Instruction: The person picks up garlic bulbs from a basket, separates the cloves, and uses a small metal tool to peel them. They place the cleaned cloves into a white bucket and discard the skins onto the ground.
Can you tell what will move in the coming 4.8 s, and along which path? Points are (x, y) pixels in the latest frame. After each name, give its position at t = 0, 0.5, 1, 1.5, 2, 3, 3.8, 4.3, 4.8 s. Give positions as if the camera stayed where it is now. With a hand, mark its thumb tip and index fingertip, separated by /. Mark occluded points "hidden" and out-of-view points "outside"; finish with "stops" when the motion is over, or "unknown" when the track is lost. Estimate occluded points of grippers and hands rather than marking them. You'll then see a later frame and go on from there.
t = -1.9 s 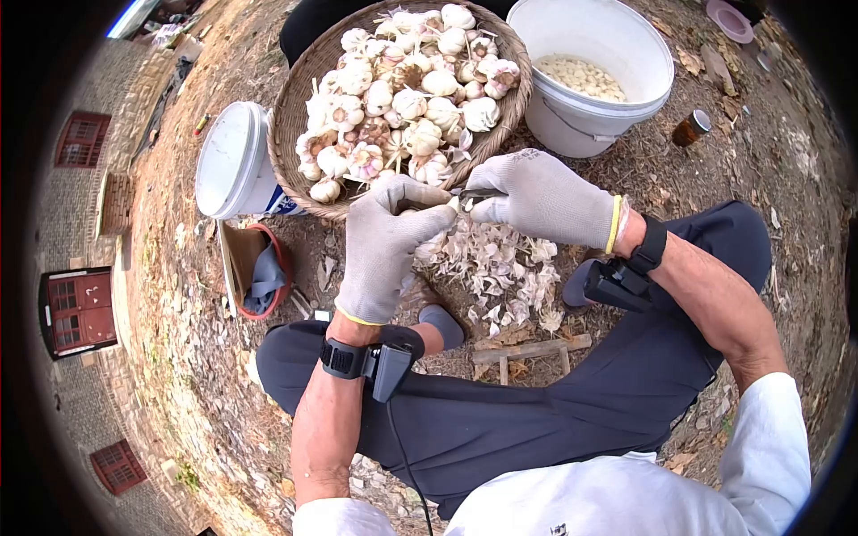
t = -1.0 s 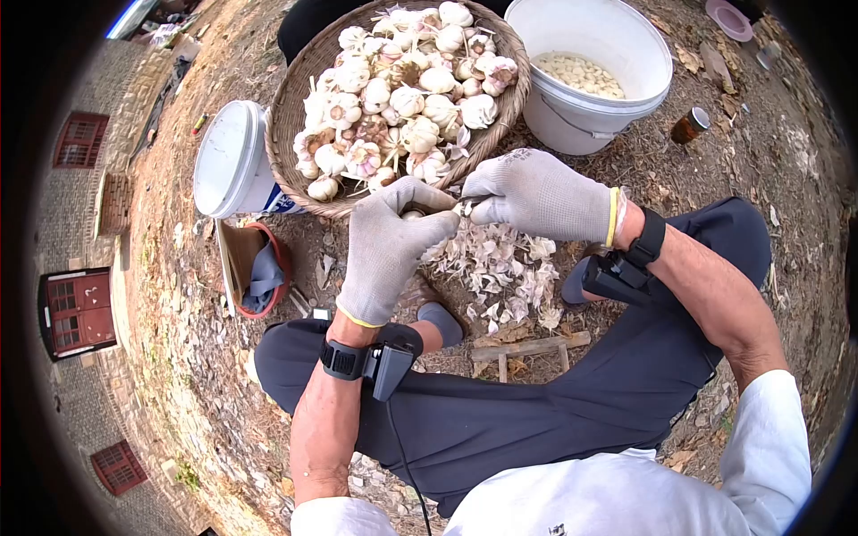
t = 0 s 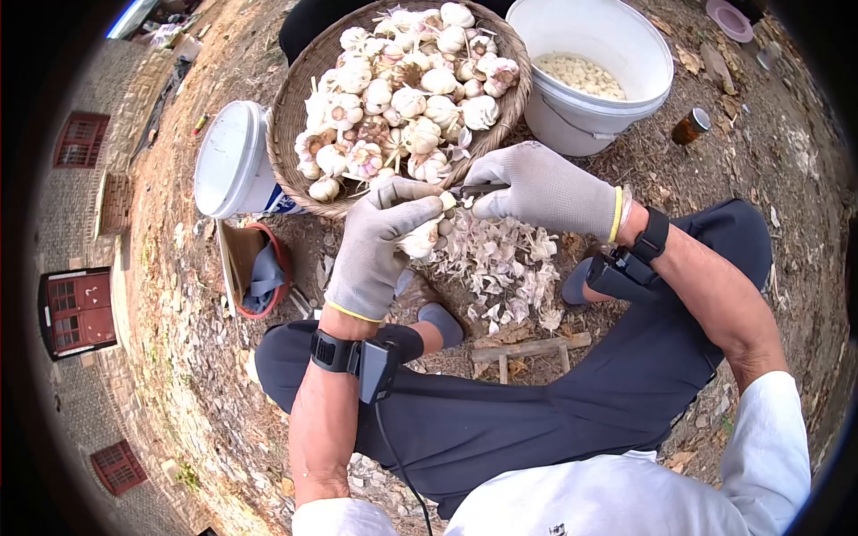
small metal peeling tool: (477, 189) (478, 191) (475, 191) (492, 181) (491, 185) (496, 167) (474, 168) (458, 170) (458, 184)
partly split garlic bulb: (420, 239) (424, 237) (429, 244) (430, 245) (429, 235) (428, 216) (425, 222) (415, 210) (422, 205)
small garlic clove: (446, 201) (451, 199) (456, 204) (457, 206) (462, 216) (481, 203) (502, 117) hidden hidden
left hand: (430, 199)/(435, 193) (439, 199)/(438, 190) (446, 207)/(445, 195) (452, 211)/(450, 197) (458, 224)/(456, 194) (464, 214)/(464, 197) (416, 167)/(433, 177) (362, 151)/(428, 169) (376, 146)/(442, 176)
right hand: (476, 216)/(471, 198) (474, 215)/(470, 189) (476, 204)/(477, 189) (507, 185)/(509, 173) (489, 208)/(497, 193) (477, 180)/(474, 197) (516, 100)/(502, 100) (441, 184)/(444, 178) (438, 212)/(439, 173)

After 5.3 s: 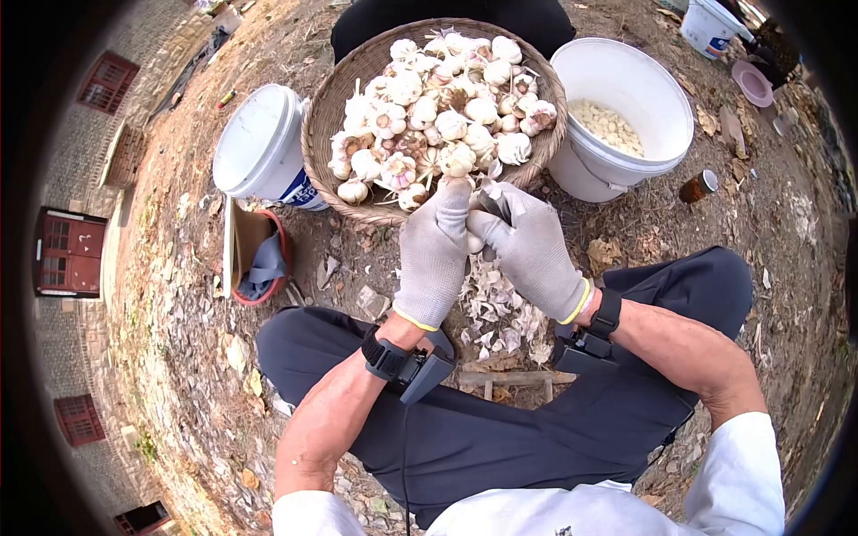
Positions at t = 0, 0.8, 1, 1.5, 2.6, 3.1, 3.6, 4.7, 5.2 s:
plump garlic clove: hidden (488, 222) (488, 216) (490, 216) (477, 223) (478, 219) (481, 218) (480, 213) (472, 211)
left hand: (458, 180)/(477, 215) (467, 189)/(476, 210) (461, 188)/(478, 202) (475, 204)/(485, 193) (467, 206)/(470, 212) (469, 205)/(467, 211) (472, 202)/(469, 209) (470, 198)/(467, 200) (463, 201)/(464, 201)
right hand: (468, 220)/(479, 222) (481, 196)/(478, 214) (491, 196)/(483, 205) (493, 198)/(491, 203) (485, 226)/(487, 211) (483, 223)/(481, 217) (502, 209)/(496, 213) (494, 207)/(491, 207) (498, 195)/(492, 207)

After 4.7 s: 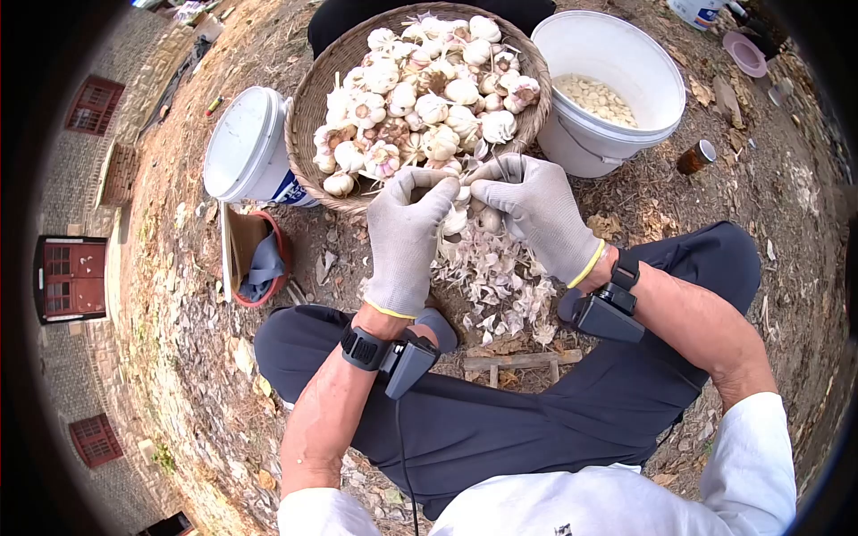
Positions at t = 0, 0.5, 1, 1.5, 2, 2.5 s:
small metal peeling tool: hidden hidden (488, 172) (468, 202) (469, 211) (471, 202)
partly split garlic bulb: (453, 220) (441, 221) (435, 220) (430, 225) (433, 235) (435, 232)
plump garlic clove: (463, 194) (455, 193) (449, 193) (448, 199) (453, 211) (454, 203)
left hand: (451, 180)/(450, 182) (444, 183)/(446, 184) (439, 182)/(443, 181) (440, 189)/(438, 184) stops
right hand: (476, 187)/(474, 188) (479, 174)/(475, 187) (477, 181)/(473, 203) (469, 212)/(477, 236) (473, 221)/(483, 247) (473, 213)/(489, 230)

